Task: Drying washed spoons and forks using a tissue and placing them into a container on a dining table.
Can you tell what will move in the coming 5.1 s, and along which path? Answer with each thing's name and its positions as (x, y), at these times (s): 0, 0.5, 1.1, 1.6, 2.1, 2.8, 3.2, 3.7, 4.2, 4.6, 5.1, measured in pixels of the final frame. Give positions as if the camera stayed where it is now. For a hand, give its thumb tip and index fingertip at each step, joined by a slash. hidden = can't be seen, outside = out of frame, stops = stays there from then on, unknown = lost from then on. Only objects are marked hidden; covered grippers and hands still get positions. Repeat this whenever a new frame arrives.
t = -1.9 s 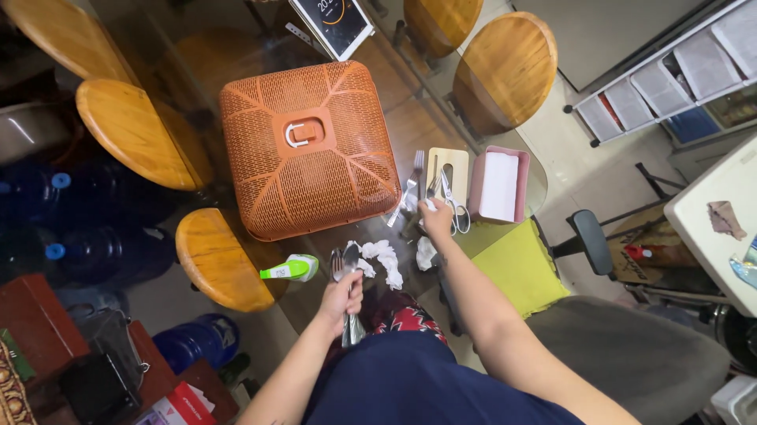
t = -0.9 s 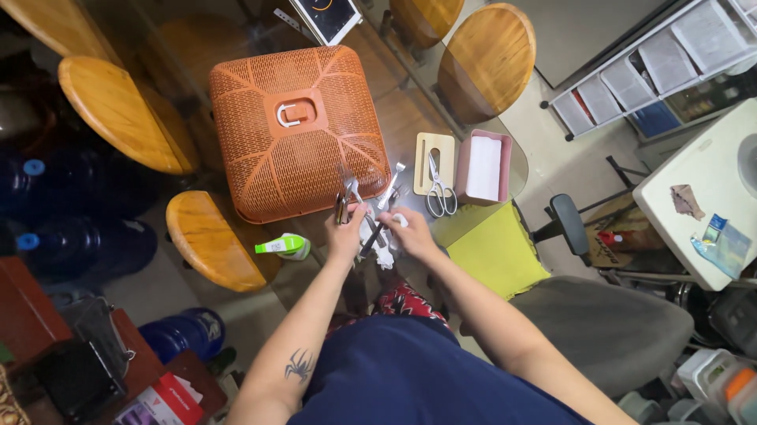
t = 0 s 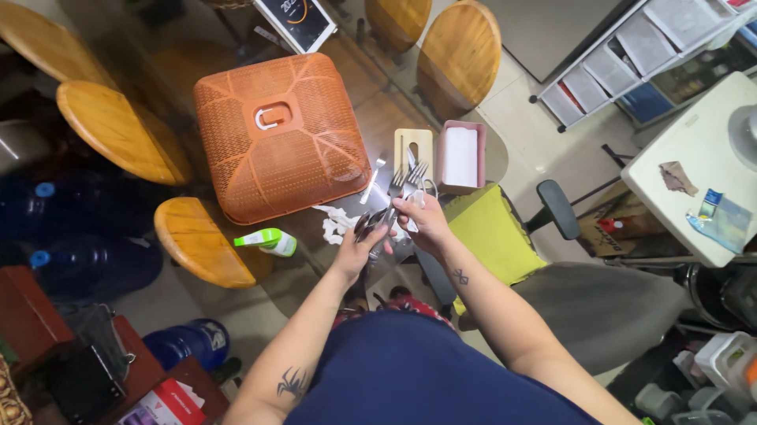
bunch of metal spoons and forks: (364, 234) (407, 250) (410, 246) (401, 243) (408, 252) (409, 257) (408, 255) (415, 263) (413, 261) (409, 266) (399, 259)
crumpled white tissue: (415, 203) (473, 212) (475, 220) (436, 230) (446, 180) (445, 177) (455, 190) (448, 253) (467, 224) (484, 198) (467, 222)
pair of metal forks: (399, 201) (457, 203) (452, 197) (440, 192) (440, 206) (444, 205) (450, 213) (467, 234) (464, 233) (465, 235) (447, 220)
left hand: (384, 228)/(390, 224) (426, 242)/(429, 237) (437, 238)/(438, 227) (425, 242)/(428, 243) (429, 249)/(436, 234) (432, 255)/(437, 246) (431, 256)/(438, 249) (442, 264)/(447, 269) (438, 263)/(446, 269) (433, 268)/(438, 274) (423, 255)/(429, 259)
right hand: (398, 203)/(398, 201) (460, 203)/(449, 195) (486, 214)/(477, 204) (446, 244)/(438, 234) (455, 195)/(448, 184) (455, 192)/(447, 183) (460, 177)/(456, 175) (450, 253)/(438, 251) (475, 224)/(463, 215) (495, 197)/(481, 187) (472, 211)/(456, 204)

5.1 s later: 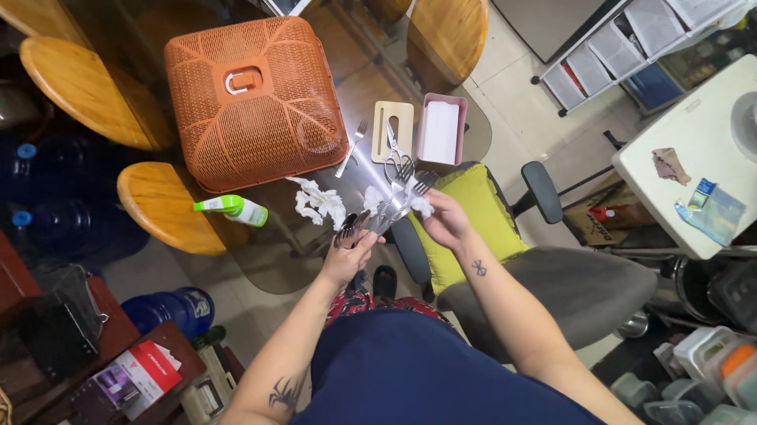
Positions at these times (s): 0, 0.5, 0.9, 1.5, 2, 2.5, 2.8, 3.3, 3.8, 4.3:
bunch of metal spoons and forks: (349, 240) (343, 228) (323, 216) (302, 181) (296, 169) (277, 169) (295, 188) (323, 227) (314, 242) (259, 238)
crumpled white tissue: (420, 205) (377, 222) (348, 222) (319, 219) (316, 201) (324, 208) (347, 169) (354, 177) (371, 166) (368, 143)
pair of metal forks: (400, 202) (383, 185) (360, 173) hidden hidden hidden hidden hidden hidden hidden
left hand: (373, 237)/(381, 241) (364, 222)/(368, 229) (341, 213)/(342, 228) (320, 177)/(327, 173) (304, 156)/(310, 174) (271, 148)/(281, 161) (300, 171)/(297, 182) (323, 198)/(339, 222) (324, 232)/(319, 247) (272, 231)/(267, 237)
right hand: (425, 194)/(411, 186) (387, 208)/(377, 201) (340, 205)/(333, 217) (317, 200)/(310, 209) (311, 201)/(312, 214) (327, 208)/(329, 214) (346, 172)/(347, 181) (341, 180)/(352, 180) (370, 162)/(366, 161) (362, 147)/(374, 150)

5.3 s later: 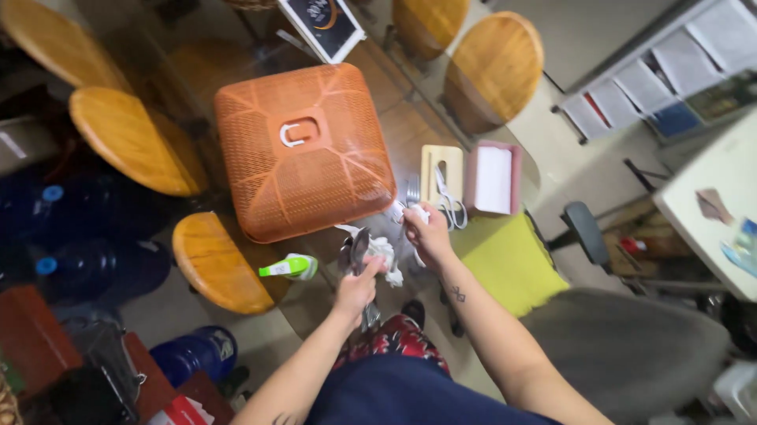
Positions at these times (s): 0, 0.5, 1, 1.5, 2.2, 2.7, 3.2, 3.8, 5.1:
bunch of metal spoons and forks: (361, 272) (400, 274) (430, 287) (433, 297) (414, 295) (411, 307) (423, 313) (416, 242) outside
crumpled white tissue: (418, 214) (472, 237) (462, 279) (493, 233) (485, 246) (498, 231) (448, 286) (455, 271) outside
metal fork: (414, 218) (438, 240) (479, 244) (483, 253) (464, 253) (465, 264) (468, 253) hidden hidden
left hand: (379, 263)/(382, 267) (426, 272)/(428, 271) (454, 283)/(456, 277) (459, 293)/(459, 290) (440, 294)/(442, 292) (433, 306)/(433, 304) (440, 303)/(444, 304) (435, 243)/(440, 243) outside
right hand: (408, 212)/(411, 216) (484, 224)/(485, 227) (475, 296)/(462, 286) (503, 246)/(493, 233) (496, 260)/(487, 229) (501, 227)/(493, 209) (455, 283)/(437, 271) (464, 279)/(459, 272) outside

